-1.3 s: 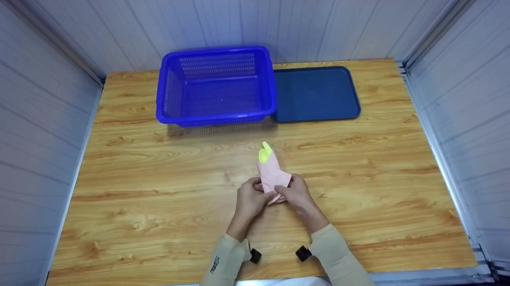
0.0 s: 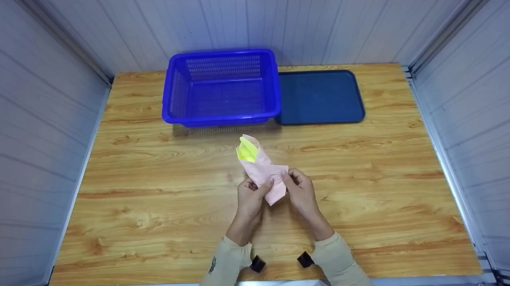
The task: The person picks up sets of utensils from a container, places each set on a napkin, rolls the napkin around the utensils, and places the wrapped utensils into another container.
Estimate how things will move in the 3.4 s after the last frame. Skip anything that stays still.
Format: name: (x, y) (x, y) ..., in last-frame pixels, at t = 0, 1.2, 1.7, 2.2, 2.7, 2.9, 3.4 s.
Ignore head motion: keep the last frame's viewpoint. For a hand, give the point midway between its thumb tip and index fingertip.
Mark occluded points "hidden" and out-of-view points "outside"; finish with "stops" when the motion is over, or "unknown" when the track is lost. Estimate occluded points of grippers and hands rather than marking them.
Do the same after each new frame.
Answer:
yellow utensils wrapped in pink napkin: (261, 169) (252, 166) (249, 114) (246, 81) (249, 94) (253, 92) (254, 90)
left hand: (269, 175) (262, 173) (254, 121) (247, 85) (246, 105) (247, 105) (244, 99)
right hand: (278, 174) (264, 177) (257, 129) (248, 89) (253, 104) (255, 106) (255, 96)

